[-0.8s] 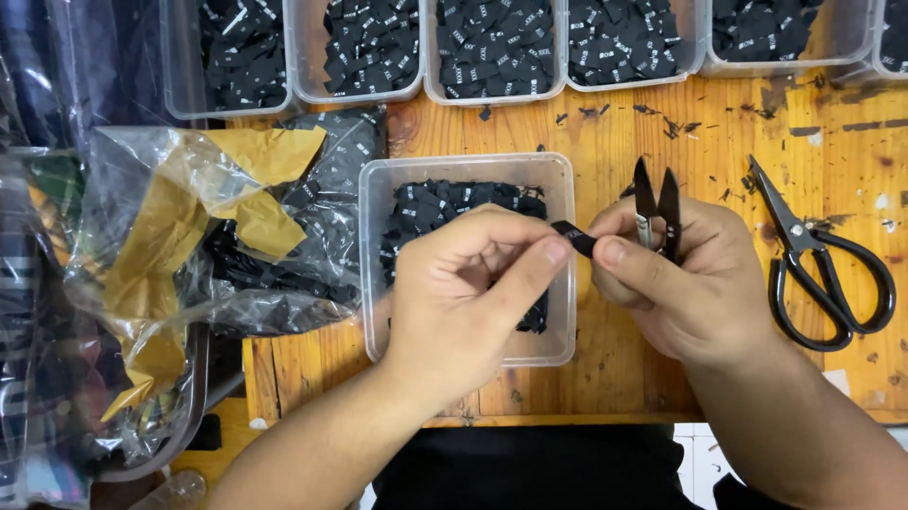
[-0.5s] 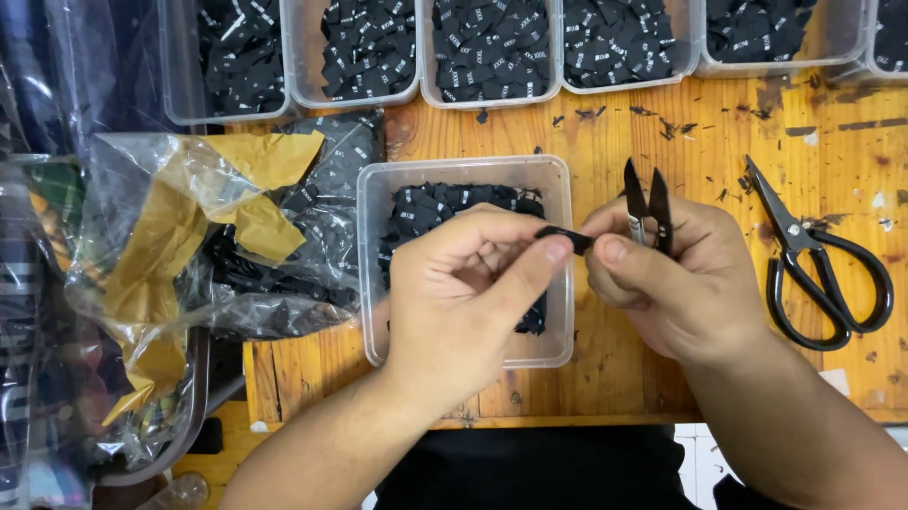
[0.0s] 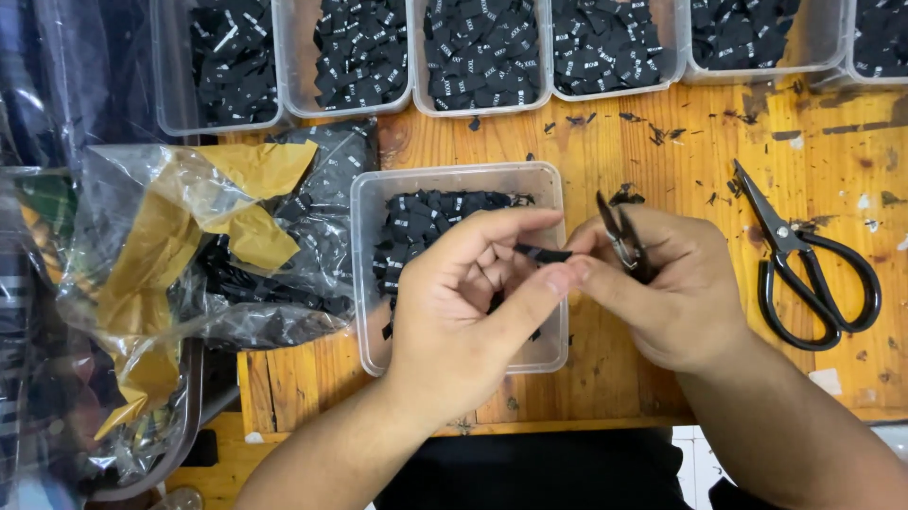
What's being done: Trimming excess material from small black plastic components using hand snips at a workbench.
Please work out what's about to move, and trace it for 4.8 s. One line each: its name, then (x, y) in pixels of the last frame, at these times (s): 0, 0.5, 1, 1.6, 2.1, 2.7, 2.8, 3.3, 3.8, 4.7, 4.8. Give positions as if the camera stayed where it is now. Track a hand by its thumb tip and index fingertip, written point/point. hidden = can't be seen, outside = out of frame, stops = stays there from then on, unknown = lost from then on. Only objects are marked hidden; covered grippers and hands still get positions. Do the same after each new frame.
small black thread snips: (626, 244) (611, 244) (569, 278) (572, 281) (573, 280) (613, 259) (619, 244) (594, 267) (572, 279) stops
small black size label: (546, 255) (527, 251) (511, 255) (530, 260) (532, 264) (546, 284) (556, 268) (509, 253) (514, 277) hidden hidden
left hand: (562, 268)/(558, 228) (528, 262)/(516, 247) (505, 271)/(482, 266) (525, 281)/(501, 280) (529, 287)/(503, 284) (566, 307)/(536, 228) (566, 304)/(539, 229) (513, 269)/(501, 247) (511, 282)/(516, 271) stops
right hand: (565, 269)/(574, 262) (624, 263)/(567, 254) (582, 305)/(548, 296) (578, 305)/(543, 280) (574, 301)/(548, 281) (576, 273)/(578, 291) (587, 266)/(583, 280) (608, 289)/(570, 253) (562, 302)/(535, 250) (551, 305)/(529, 264) (557, 301)/(528, 267)

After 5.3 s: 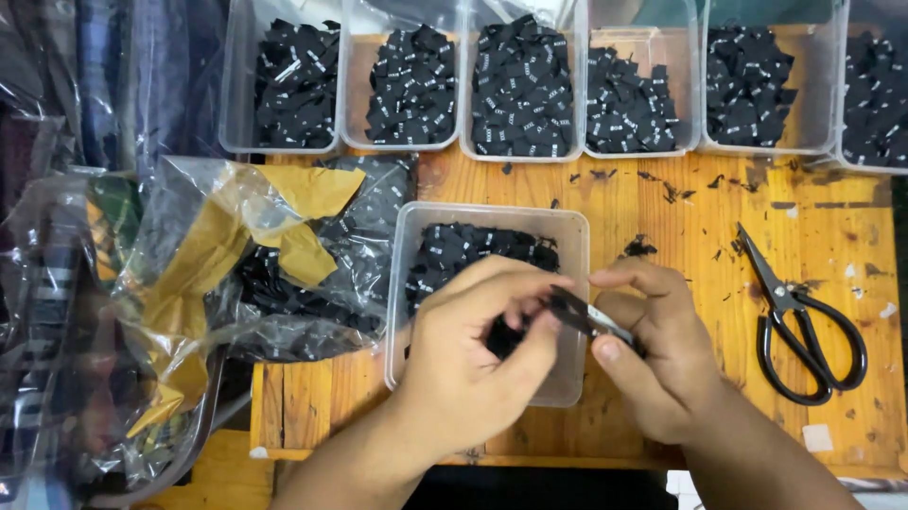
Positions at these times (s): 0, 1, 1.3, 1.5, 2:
small black thread snips: (596, 320) (630, 275) (632, 282) (607, 286) (612, 211)
small black size label: hidden (513, 281) (512, 285) (526, 284) (547, 220)
left hand: (553, 316)/(573, 292) (505, 291)/(520, 264) (504, 295)/(509, 252) (513, 308)/(513, 240) (470, 275)/(465, 233)
right hand: (599, 341)/(592, 286) (635, 301)/(629, 248) (605, 289)/(611, 252) (574, 296)/(565, 274) (560, 205)/(565, 217)

